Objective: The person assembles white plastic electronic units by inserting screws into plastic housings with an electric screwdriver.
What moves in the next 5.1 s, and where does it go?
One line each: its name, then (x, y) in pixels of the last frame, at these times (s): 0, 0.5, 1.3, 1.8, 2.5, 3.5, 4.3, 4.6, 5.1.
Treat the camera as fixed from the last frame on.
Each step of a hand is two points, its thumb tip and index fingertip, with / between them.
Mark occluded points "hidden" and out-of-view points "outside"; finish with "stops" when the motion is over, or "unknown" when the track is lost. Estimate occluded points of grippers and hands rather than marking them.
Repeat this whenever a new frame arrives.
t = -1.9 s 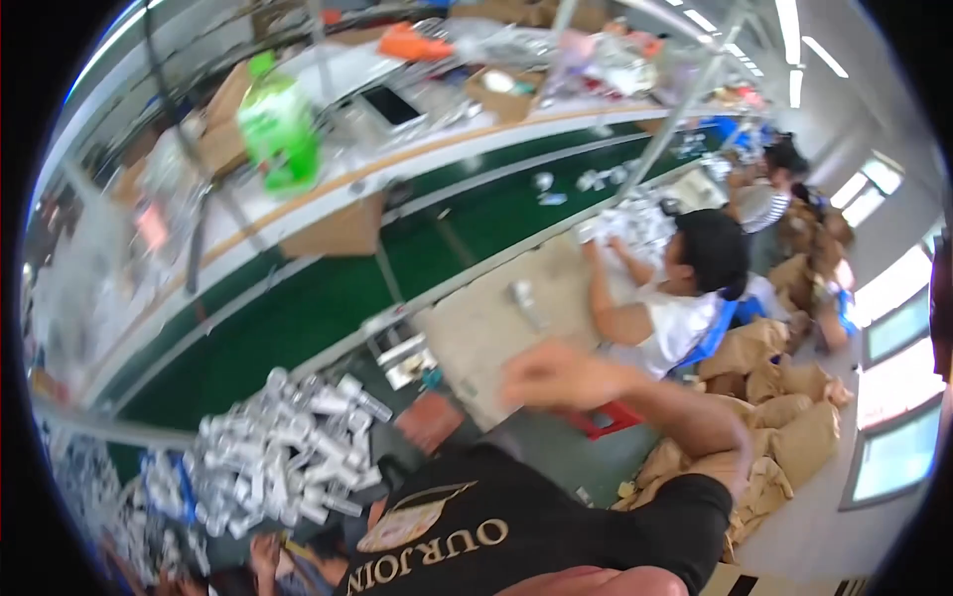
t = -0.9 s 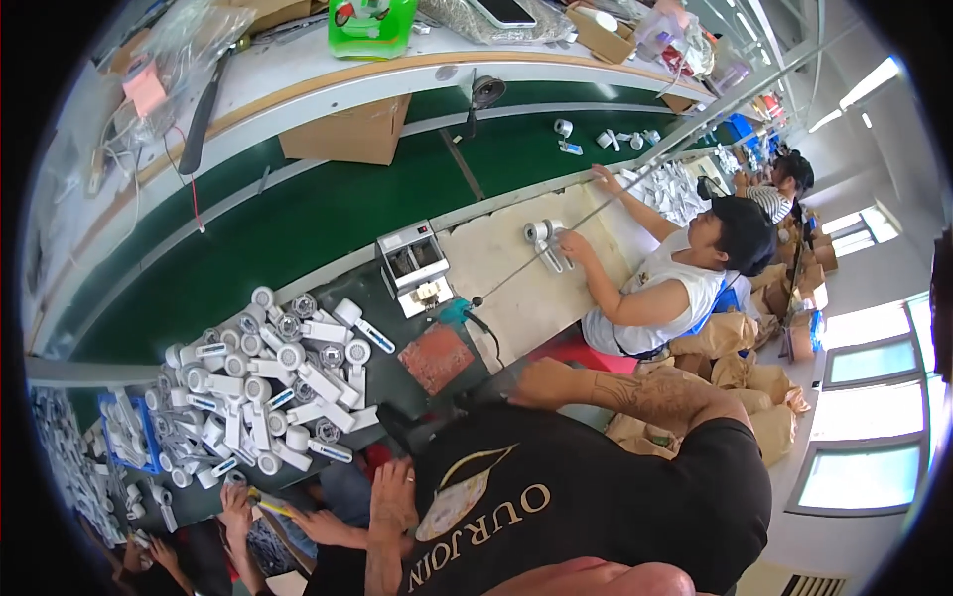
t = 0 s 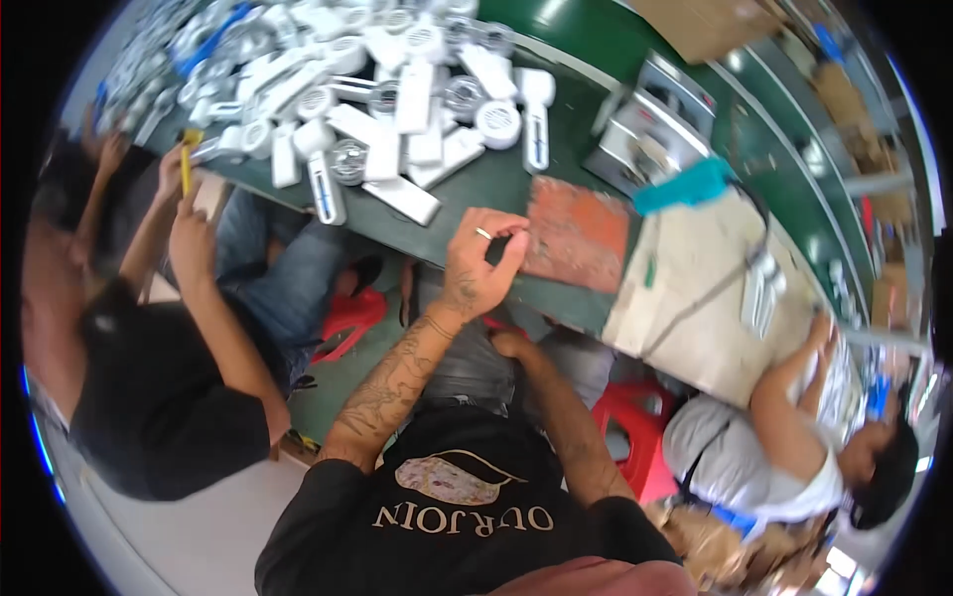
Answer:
teal electric screwdriver: (685, 186) (685, 186) (651, 175) (737, 270) (769, 362) (701, 212) (694, 196) (735, 201) (696, 117)
white handheld fan: (753, 291) (753, 291) (753, 291) (753, 291) (732, 245) (598, 250) (599, 248) (608, 243) (600, 226)
left hand: (513, 238)/(512, 227) (496, 245)/(495, 233) (497, 243)/(493, 229) (627, 246)/(631, 236) (726, 259)/(716, 235) (589, 258)/(592, 228) (590, 256)/(587, 230) (594, 250)/(595, 228) (591, 243)/(599, 210)
right hand: (479, 336)/(477, 338) (467, 324)/(463, 322) (628, 196)/(663, 175) (731, 281)/(711, 248) (750, 372)/(737, 334) (720, 241)/(658, 184) (707, 228)/(645, 178) (769, 219)/(703, 179) (687, 110)/(657, 109)

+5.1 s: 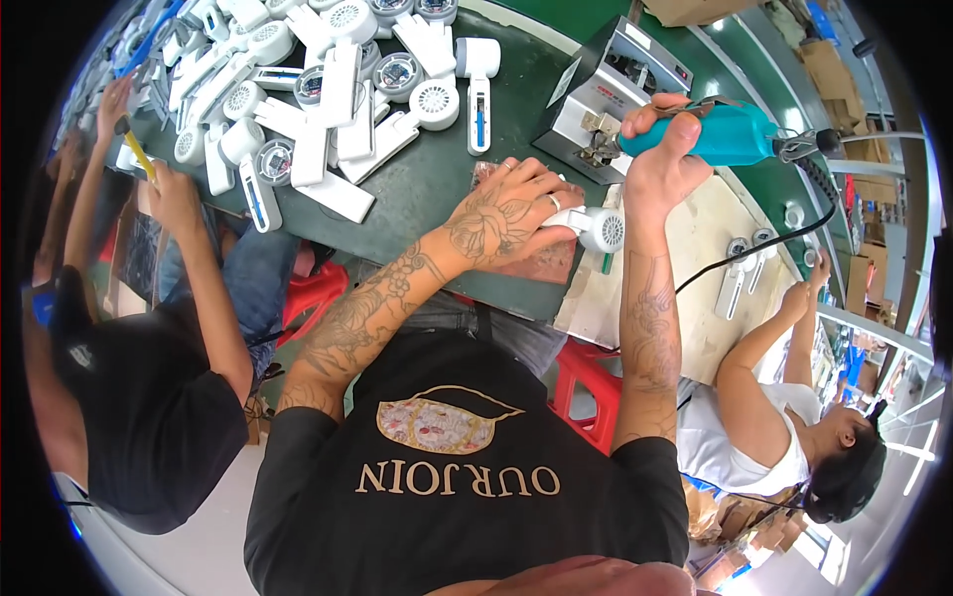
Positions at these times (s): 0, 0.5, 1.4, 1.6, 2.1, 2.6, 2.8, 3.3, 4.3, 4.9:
teal electric screwdriver: (703, 134) (707, 162) (690, 194) (681, 192) (700, 172) (687, 146) (702, 218) (679, 225) (683, 334) (692, 381)
left hand: (566, 237)/(579, 201) (569, 234)/(574, 195) (566, 231)/(577, 191) (568, 234)/(574, 197) (568, 231)/(571, 196) (560, 218)/(571, 194) (563, 218)/(577, 194) (561, 221)/(575, 196) (317, 39)/(286, 18) (738, 296)/(723, 258)
right hand: (693, 119)/(658, 104) (685, 140)/(660, 116) (678, 178)/(646, 157) (667, 174)/(636, 163) (690, 144)/(653, 134) (667, 124)/(645, 122) (691, 201)/(657, 174) (662, 216)/(635, 195) (676, 338)/(651, 300) (681, 388)/(664, 341)

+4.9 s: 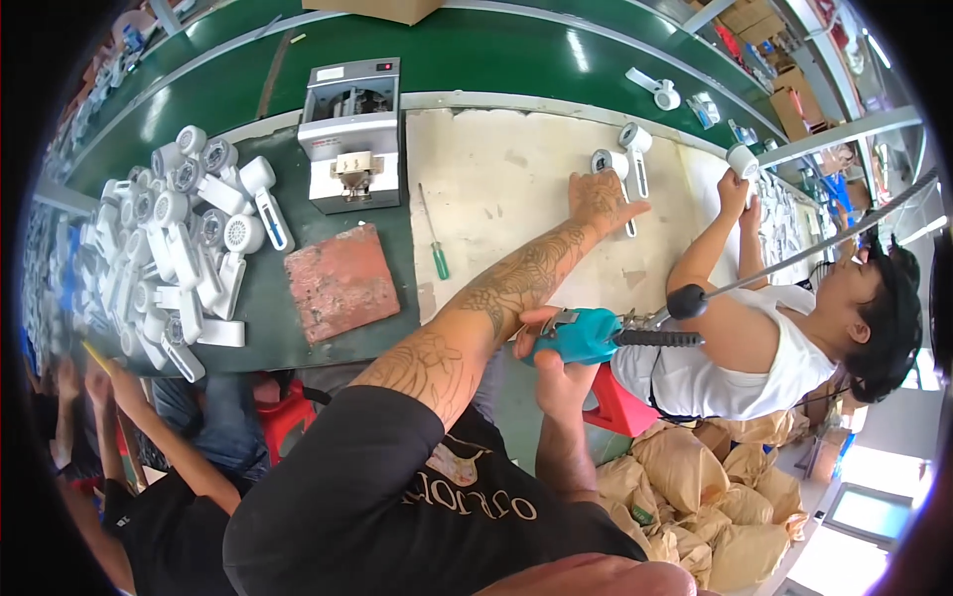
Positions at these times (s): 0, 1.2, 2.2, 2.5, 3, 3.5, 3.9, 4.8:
teal electric screwdriver: (573, 337) (404, 221) (370, 124) (393, 171) (391, 176) (396, 139) (374, 124) (399, 202)
white handheld fan: (615, 182) (378, 273) (373, 255) (374, 255) (372, 254) stops
left hand: (640, 209)/(605, 184) (384, 283)/(373, 261) (382, 272)/(374, 235) (382, 272)/(374, 233) (383, 273)/(372, 237) (374, 268)/(370, 235) (363, 262)/(368, 237) (363, 261)/(369, 236)
right hand: (543, 356)/(529, 312) (389, 231)/(374, 196) (336, 130)/(344, 135) (357, 175)/(366, 165) (352, 185)/(368, 187) (354, 134)/(357, 135) (341, 127)/(346, 136) (364, 215)/(378, 211)

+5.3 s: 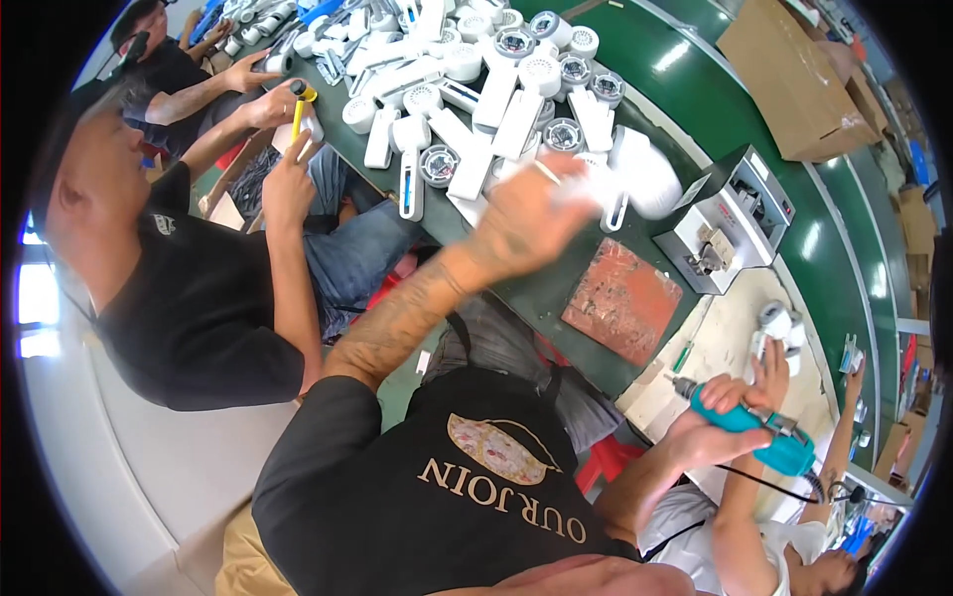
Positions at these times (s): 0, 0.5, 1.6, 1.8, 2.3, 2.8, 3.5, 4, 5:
teal electric screwdriver: (749, 426) (734, 454) (763, 401) (802, 365) (782, 259) (771, 307) (764, 302) (782, 263) (749, 335)
white handheld fan: (770, 331) (770, 331) (674, 329) (682, 320) (671, 312) (673, 310) stops
left hand: (583, 207)/(582, 174) (709, 235)/(713, 210) (655, 322)/(670, 304) (667, 316)/(674, 296) (663, 325)/(675, 298) (659, 322)/(676, 293) (663, 322)/(661, 291) (663, 310)/(670, 294) (665, 308)/(673, 292)
right hand: (767, 446)/(750, 389) (729, 458)/(721, 414) (778, 415)/(753, 358) (821, 372)/(794, 309) (776, 236)/(759, 232) (768, 293)/(745, 271) (761, 284)/(732, 280) (769, 237)/(754, 235) (742, 320)/(724, 309)

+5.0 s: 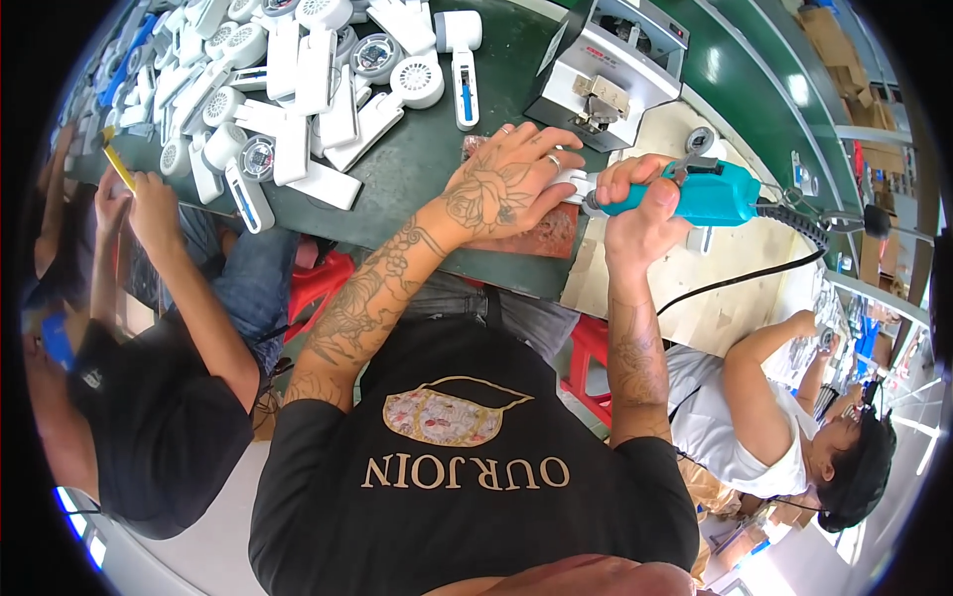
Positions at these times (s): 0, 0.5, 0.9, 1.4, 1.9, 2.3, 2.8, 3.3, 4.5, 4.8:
teal electric screwdriver: (682, 194) (733, 290) (708, 307) (689, 328) (692, 323) (688, 289) (700, 228) (724, 185) (688, 157) (685, 151)
white handheld fan: (575, 185) (488, 137) (155, 70) hidden hidden hidden hidden hidden hidden hidden
white handheld fan: (698, 146) (698, 146) (698, 146) (708, 167) (707, 179) (587, 200) (574, 209) (580, 192) stops
left hand: (569, 190)/(572, 168) (471, 174)/(470, 133) (171, 63)/(150, 75) (717, 200)/(686, 164) (695, 206)/(688, 175) (558, 213)/(577, 188) (560, 220)/(566, 193) (565, 194)/(570, 165) (566, 209)/(573, 172) (568, 209)/(559, 170)
right hand: (666, 181)/(639, 170) (768, 321)/(718, 254) (719, 326)/(678, 265) (672, 343)/(648, 285) (677, 331)/(661, 282) (692, 307)/(644, 246) (714, 249)/(652, 162) (739, 195)/(671, 120) (671, 138)/(636, 133) (662, 131)/(634, 136)

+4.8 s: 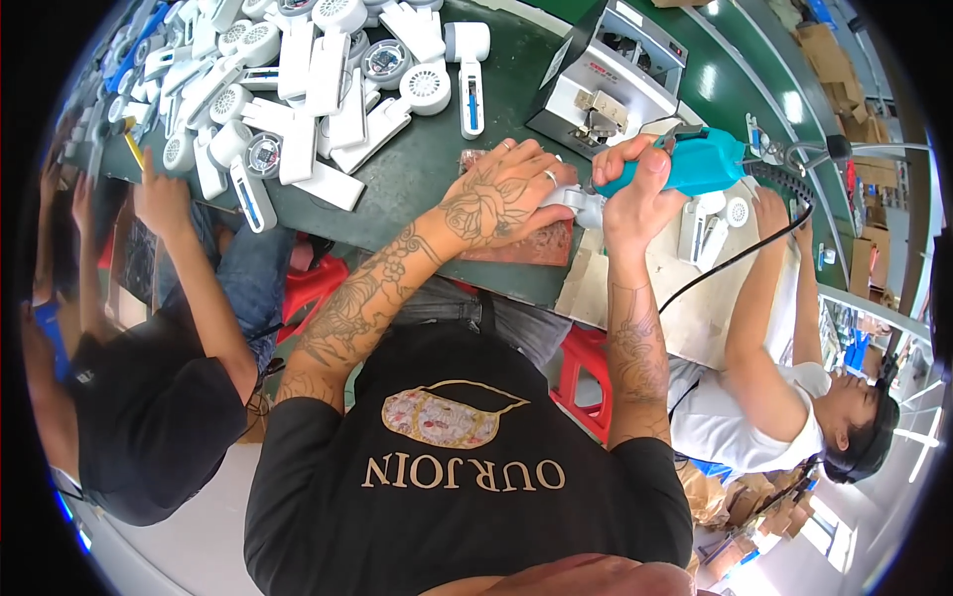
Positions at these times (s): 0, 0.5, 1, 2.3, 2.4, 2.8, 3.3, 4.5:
teal electric screwdriver: (677, 164) (690, 112) (692, 197) (692, 299) (690, 299) (682, 327) (697, 345) (684, 124)
white handheld fan: (572, 201) (574, 203) (576, 200) (271, 59) (244, 24) hidden hidden hidden
white handheld fan: (695, 223) (695, 223) (695, 223) (695, 223) (695, 223) (695, 223) (698, 204) (574, 196)
left hand: (565, 217)/(558, 180) (561, 207)/(562, 183) (559, 206)/(563, 183) (271, 67)/(249, 43) (253, 46)/(233, 28) (665, 200)/(651, 166) (682, 209)/(671, 187) (565, 210)/(563, 176)
right hand: (657, 145)/(630, 149) (668, 84)/(646, 84) (688, 186)/(645, 159) (708, 320)/(665, 263) (701, 315)/(663, 263) (672, 346)/(642, 288) (685, 349)/(673, 305) (660, 95)/(631, 101)

